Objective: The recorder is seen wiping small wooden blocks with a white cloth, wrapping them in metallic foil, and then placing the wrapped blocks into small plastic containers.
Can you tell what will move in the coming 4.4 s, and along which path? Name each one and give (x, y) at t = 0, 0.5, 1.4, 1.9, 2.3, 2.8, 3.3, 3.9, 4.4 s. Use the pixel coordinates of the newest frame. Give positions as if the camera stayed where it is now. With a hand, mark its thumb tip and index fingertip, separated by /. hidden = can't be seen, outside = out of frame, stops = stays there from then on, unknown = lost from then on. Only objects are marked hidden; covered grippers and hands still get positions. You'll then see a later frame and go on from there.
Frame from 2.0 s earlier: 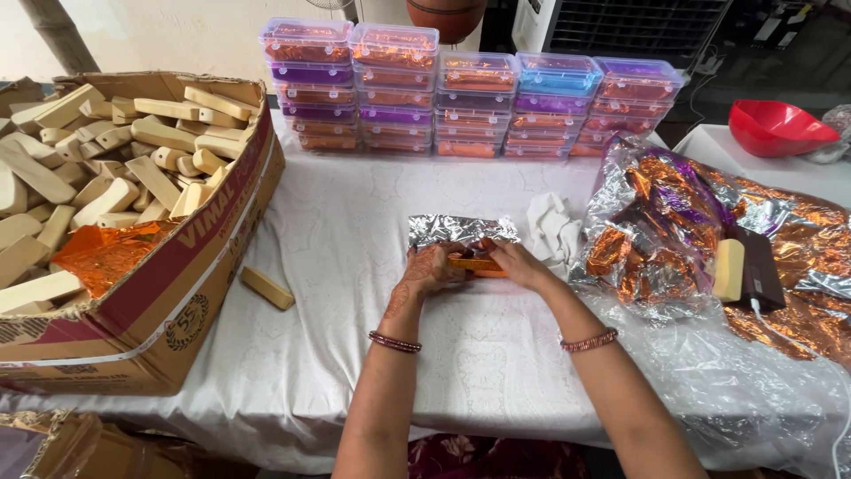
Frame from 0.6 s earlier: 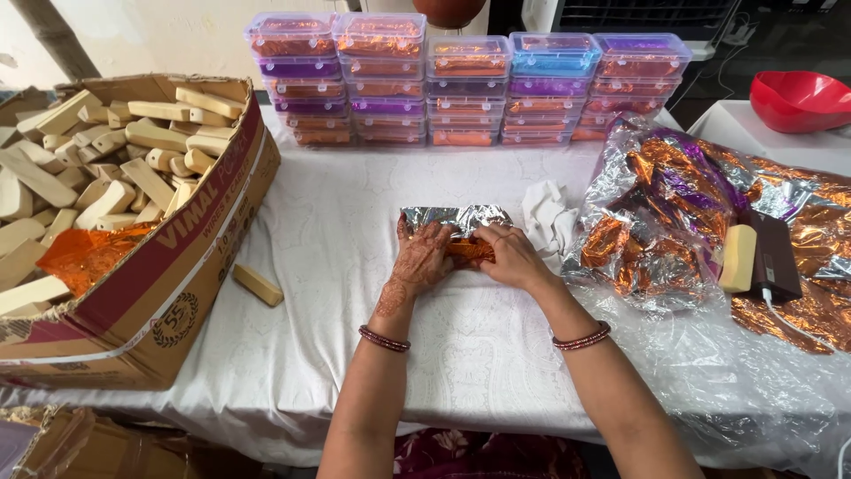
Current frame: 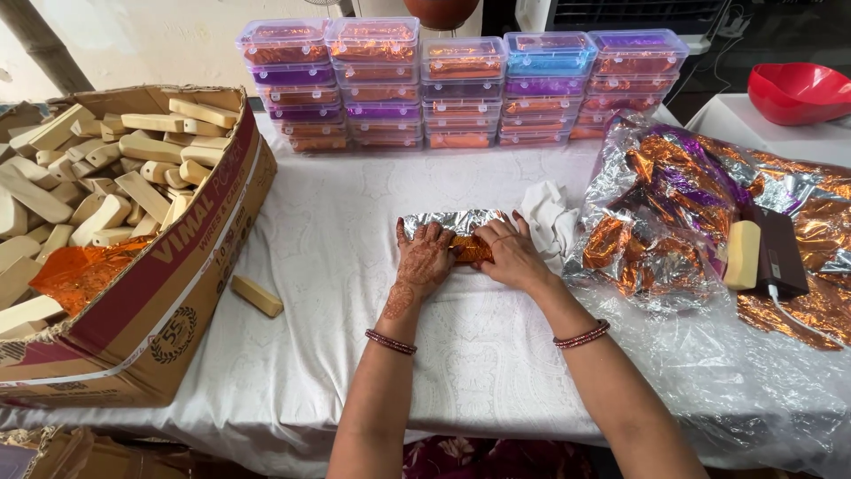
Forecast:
orange foil-wrapped block: (463, 242) (468, 253) (470, 255) (469, 253) (462, 250) (461, 245) (471, 263) (473, 254) (469, 249)
left hand: (459, 247)/(451, 233) (462, 250)/(451, 241) (453, 264)/(448, 241) (451, 250)/(445, 246) (451, 238)/(441, 242) (466, 257)/(455, 221) (453, 277)/(455, 254) (457, 264)/(458, 249) (450, 252)/(459, 238)
right hand: (479, 268)/(477, 230) (476, 281)/(479, 250) (480, 264)/(488, 249) (479, 251)/(486, 244) (475, 244)/(479, 228) (483, 257)/(474, 233) (489, 278)/(487, 261) (490, 267)/(487, 246) (489, 261)/(480, 240)

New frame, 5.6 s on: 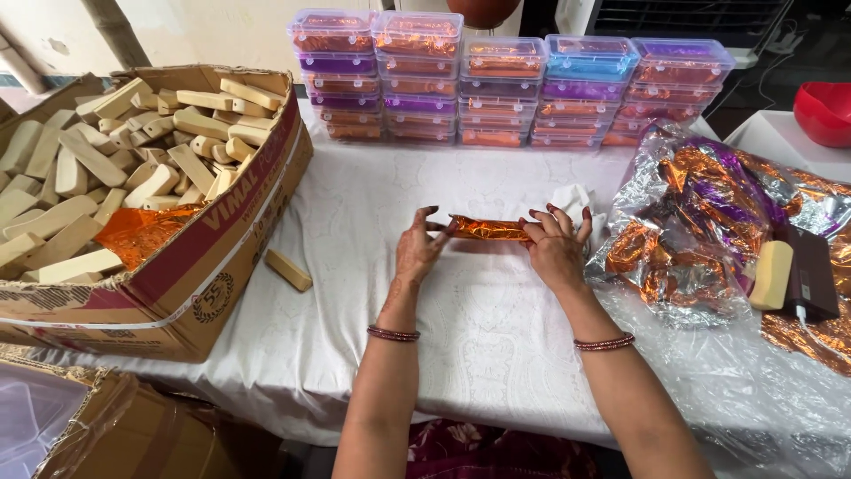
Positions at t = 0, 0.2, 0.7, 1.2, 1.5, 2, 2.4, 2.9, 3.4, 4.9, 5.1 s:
orange foil-wrapped block: (492, 230) (492, 230) (495, 229) (506, 209) (484, 231) (482, 238) stops
left hand: (447, 226)/(432, 211) (452, 232)/(438, 204) (426, 227)/(413, 209) (453, 225)/(450, 228) (458, 227)/(467, 230) (439, 231)/(444, 229) (493, 251)/(488, 222) (473, 251)/(482, 238) (471, 244)/(478, 232) (472, 257)/(474, 240) (421, 252)/(407, 233)
right hand: (530, 239)/(524, 230) (528, 237)/(522, 228) (518, 240)/(523, 229) (532, 230)/(536, 217) (507, 240)/(501, 233) (495, 249)/(492, 242) (511, 244)/(504, 239) (530, 257)/(539, 221) (520, 234)/(525, 242) (501, 245)/(497, 246) (517, 247)/(510, 244)

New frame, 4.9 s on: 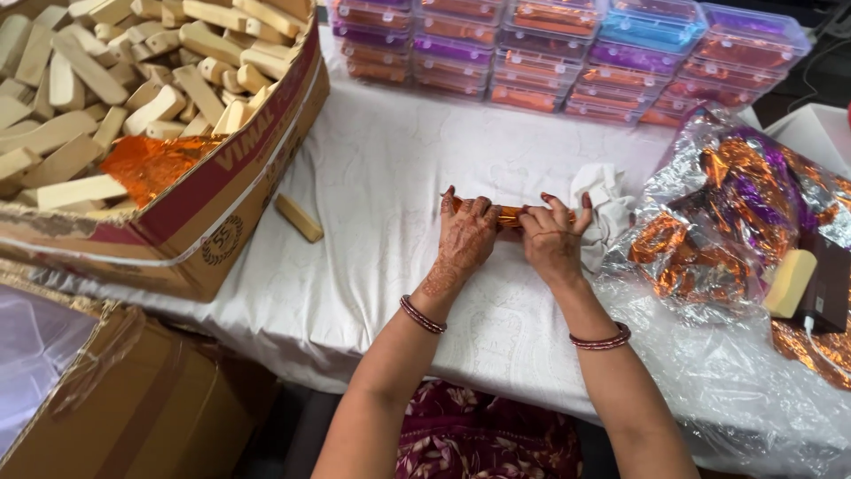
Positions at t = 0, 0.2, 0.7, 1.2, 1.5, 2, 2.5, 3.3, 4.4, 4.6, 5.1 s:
orange foil-wrapped block: (508, 216) (505, 209) (522, 194) (521, 193) (527, 199) (518, 203) (521, 204) (573, 167) (530, 199) (534, 202) (530, 214)
clear plastic container: hidden hidden outside outside outside outside outside (275, 51) (530, 226) stops
left hand: (493, 225)/(496, 208) (442, 215)/(429, 192) outside (74, 404)/(45, 382) (61, 345)/outside (47, 318)/outside (11, 328)/outside (315, 160)/(346, 118) (508, 209)/(495, 188) (524, 207)/(504, 174) (513, 224)/(514, 207)
right hand: (524, 216)/(520, 217) (540, 220)/(532, 216) (554, 216)/(558, 210) (553, 214)/(555, 206) (559, 218)/(560, 212) (548, 218)/(551, 213) (556, 214)/(557, 216) (598, 196)/(605, 197) (556, 213)/(559, 206) (556, 212)/(557, 207) (554, 218)/(549, 212)

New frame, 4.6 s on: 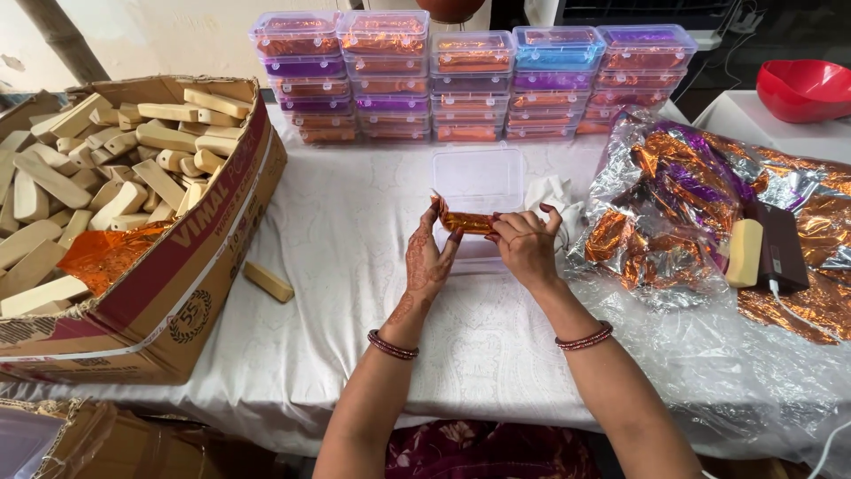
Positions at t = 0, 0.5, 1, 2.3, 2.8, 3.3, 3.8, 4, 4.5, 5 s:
orange foil-wrapped block: (473, 224) (476, 236) (477, 239) (479, 240) (476, 236) (478, 231) (483, 227) (483, 227) (480, 155) (481, 159)
clear plastic container: (476, 242) (476, 242) (476, 242) (476, 242) (476, 242) (477, 244) (480, 242) (480, 233) (477, 160) (481, 166)
left hand: (462, 230)/(440, 204) (461, 247)/(459, 231) (462, 256)/(455, 237) (453, 237)/(454, 231) (450, 235)/(452, 226) (459, 234)/(435, 203) (448, 211)/(445, 208) (447, 208)/(436, 202) (494, 245)/(465, 209) (488, 244)/(463, 211)
right hand: (495, 229)/(494, 224) (495, 235)/(490, 230) (502, 241)/(490, 225) (492, 223)/(509, 214) (500, 228)/(512, 212) (542, 178)/(541, 177) (496, 257)/(512, 244) (507, 250)/(498, 244) (497, 175)/(489, 168) (486, 214)/(479, 206)

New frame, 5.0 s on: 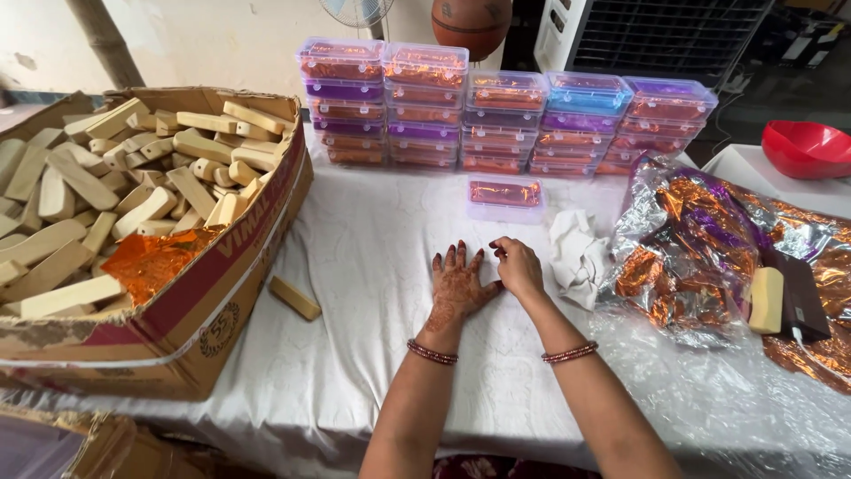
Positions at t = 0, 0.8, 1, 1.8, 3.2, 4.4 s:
white cloth: (577, 255) (577, 255) (577, 255) (577, 255) (581, 233) (532, 268)
small wooden block: hidden hidden hidden hidden (496, 247) (482, 235)
small wooden block: hidden hidden hidden hidden (576, 257) (581, 284)
left hand: (504, 284)/(479, 249) (145, 160)/(129, 144) (101, 186)/(98, 164) (191, 213)/(203, 175) (506, 273)/(482, 250) (456, 250)/(477, 243)
right hand: (501, 253)/(493, 245) (488, 300)/(492, 295) (488, 305)/(493, 297) (488, 307)/(497, 300) (541, 247)/(546, 244) (491, 270)/(482, 260)

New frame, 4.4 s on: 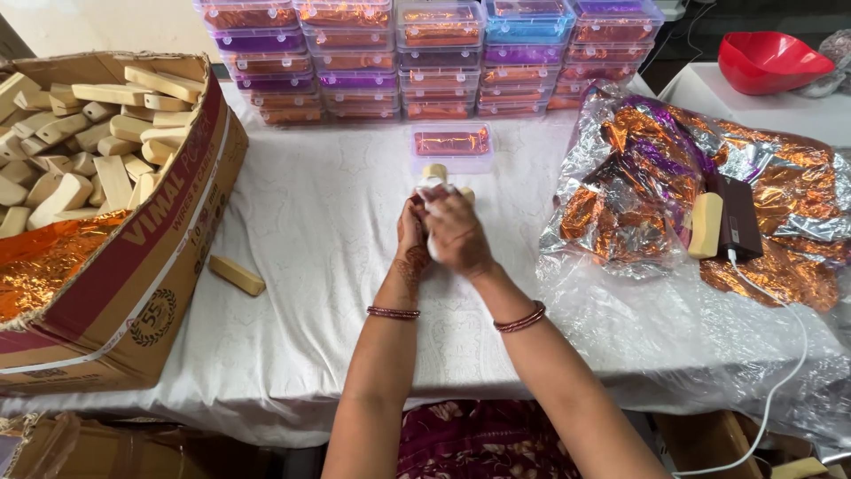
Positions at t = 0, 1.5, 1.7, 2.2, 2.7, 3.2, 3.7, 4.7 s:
white cloth: (435, 202) (428, 217) (454, 218) (433, 215) (490, 203) (471, 198) (433, 210) (484, 206)
small wooden block: (433, 180) (433, 179) (434, 178) (438, 175) (461, 226) (455, 232) (451, 184) (462, 222)
left hand: (408, 196)/(430, 187) (422, 193)/(439, 186) (434, 198)/(458, 197) (431, 199)/(436, 177) (473, 211)/(471, 193) (451, 203)/(467, 195) (420, 199)/(444, 187) (466, 211)/(470, 195)
right hand: (434, 212)/(426, 203) (431, 219)/(430, 206) (434, 214)/(439, 199) (429, 218)/(430, 208) (488, 179)/(494, 171) (448, 202)/(454, 184) (430, 218)/(430, 202) (482, 183)/(486, 173)

